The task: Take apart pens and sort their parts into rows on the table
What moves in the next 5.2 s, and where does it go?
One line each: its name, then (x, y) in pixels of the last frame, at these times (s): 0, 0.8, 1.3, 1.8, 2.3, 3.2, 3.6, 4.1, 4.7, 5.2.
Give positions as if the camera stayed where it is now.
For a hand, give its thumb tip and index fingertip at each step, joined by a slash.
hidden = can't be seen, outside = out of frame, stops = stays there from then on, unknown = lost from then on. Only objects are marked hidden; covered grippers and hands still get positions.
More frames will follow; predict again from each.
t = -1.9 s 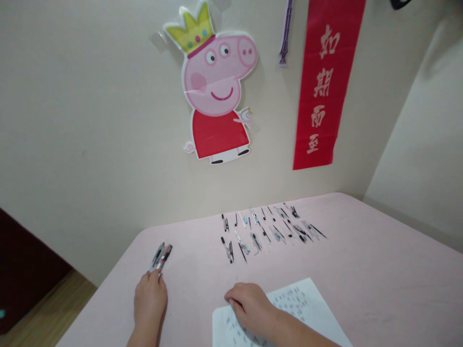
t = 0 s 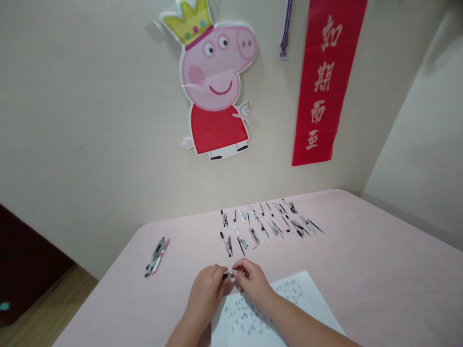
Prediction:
black and clear gel pen: (220, 279) (216, 283) (216, 283) (214, 282) (206, 281) (219, 282) (214, 279) (218, 279) (217, 278) (215, 272)
left hand: (224, 280)/(228, 277) (219, 287)/(230, 283) (219, 287)/(230, 283) (221, 282)/(232, 274) (222, 274)/(224, 269) (225, 285)/(227, 286) (225, 281)/(231, 282) (222, 282)/(229, 283) (224, 278)/(228, 279) (218, 272)/(224, 265)

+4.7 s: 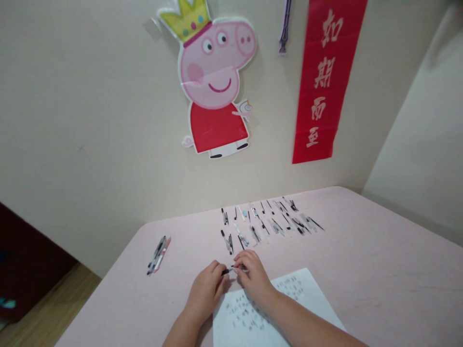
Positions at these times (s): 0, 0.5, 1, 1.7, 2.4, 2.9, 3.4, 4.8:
black and clear gel pen: (218, 275) (215, 269) (223, 272) (207, 264) (222, 284) (219, 281) (228, 280) (208, 223)
clear pen cap with black clip: (236, 267) (236, 265) (237, 266) (238, 267) (238, 267) (237, 265) (240, 259) hidden
left hand: (225, 275)/(229, 276) (219, 269)/(225, 263) (226, 274)/(233, 264) (216, 263)/(217, 257) (229, 271)/(227, 266) (222, 271)/(220, 262) (232, 267)/(229, 263) (213, 217)/(210, 216)
right hand: (240, 269)/(235, 269) (238, 266)/(234, 267) (238, 262)/(235, 262) (247, 245)/(247, 246) (240, 258)/(239, 258) (242, 267)/(238, 271) (245, 263)/(240, 263) (244, 263)/(236, 250)

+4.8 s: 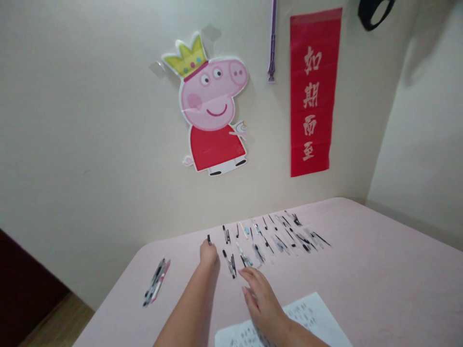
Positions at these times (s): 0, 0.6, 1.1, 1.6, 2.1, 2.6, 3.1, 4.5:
black and clear gel pen: (210, 242) (215, 234) (216, 235) (217, 236) (217, 237) (217, 236) hidden (218, 236)
left hand: (215, 236)/(211, 235) (217, 228)/(214, 226) unknown
right hand: (248, 289)/(239, 273) (250, 286)/(239, 271) (249, 286)/(239, 271) (249, 285)/(239, 270) (249, 285)/(240, 271) (250, 279)/(243, 269) stops

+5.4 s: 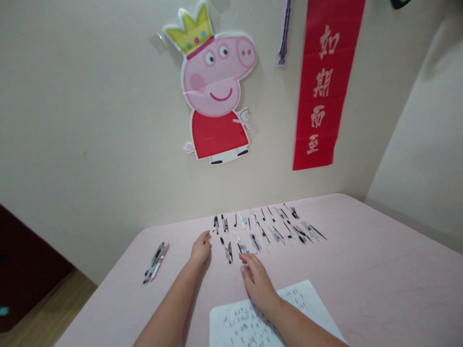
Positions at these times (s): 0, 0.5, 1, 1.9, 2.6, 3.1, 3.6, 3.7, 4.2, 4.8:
pink and white pen: (160, 263) (160, 263) (160, 263) (167, 264) (233, 275) (235, 276) (232, 277) stops
left hand: (207, 241)/(210, 232) (212, 235)/(211, 229) (180, 261)/(184, 257) (162, 271)/(160, 272) (223, 284)/(225, 288) (228, 287)/(232, 290) (229, 286)/(231, 284) (227, 285)/(231, 286) (227, 284)/(231, 289) (227, 285)/(227, 284)
right hand: (244, 267)/(238, 256) (244, 268)/(237, 257) (239, 279)/(233, 285) (239, 279)/(233, 285) (244, 257)/(239, 254) (245, 257)/(237, 260) (245, 261)/(238, 262) (244, 262)/(239, 263) (243, 264)/(240, 262) (243, 266)/(243, 264)

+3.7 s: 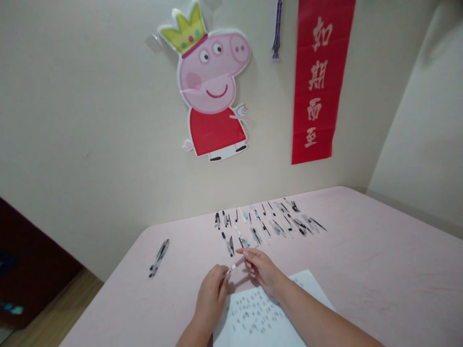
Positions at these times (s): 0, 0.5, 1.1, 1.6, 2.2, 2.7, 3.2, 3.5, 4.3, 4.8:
pink and white pen: (233, 268) (232, 269) (232, 270) (231, 268) (230, 268) (230, 268) (230, 270) (229, 268) (230, 264) (243, 254)
left hand: (228, 275)/(232, 277) (228, 275)/(232, 280) (228, 276)/(229, 275) (227, 275)/(228, 277) (226, 273)/(228, 278) (226, 276)/(226, 279) (226, 279)/(225, 277) (223, 275)/(226, 280) (221, 272)/(223, 281) (220, 271)/(222, 280)
right hand: (243, 252)/(239, 254) (242, 255)/(240, 254) (243, 257)/(243, 255) (242, 258)/(244, 256) (242, 257)/(243, 255) (242, 258)/(243, 254) (242, 257)/(243, 254) (242, 257)/(243, 254) (248, 248)/(249, 245) (259, 237)/(258, 238)

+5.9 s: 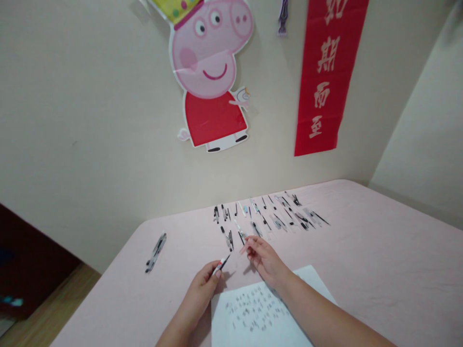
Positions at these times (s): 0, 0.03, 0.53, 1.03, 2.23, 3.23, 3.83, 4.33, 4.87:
pink and white pen: (220, 267) (220, 267) (232, 259) (217, 240) (214, 235) (214, 238) stops
left hand: (225, 270)/(226, 267) (224, 270)/(226, 265) (240, 262)/(238, 253) (217, 244)/(217, 236) (216, 234)/(212, 239) (217, 235)/(212, 241) (216, 236)/(211, 238) (202, 258)/(204, 254) (155, 258)/(152, 252)
right hand: (249, 242)/(247, 240) (248, 242)/(246, 241) (236, 253)/(242, 255) (239, 248)/(241, 250) (240, 247)/(241, 250) (241, 246)/(242, 251) (242, 245)/(242, 252) (235, 273)/(233, 279) (237, 275)/(232, 279)

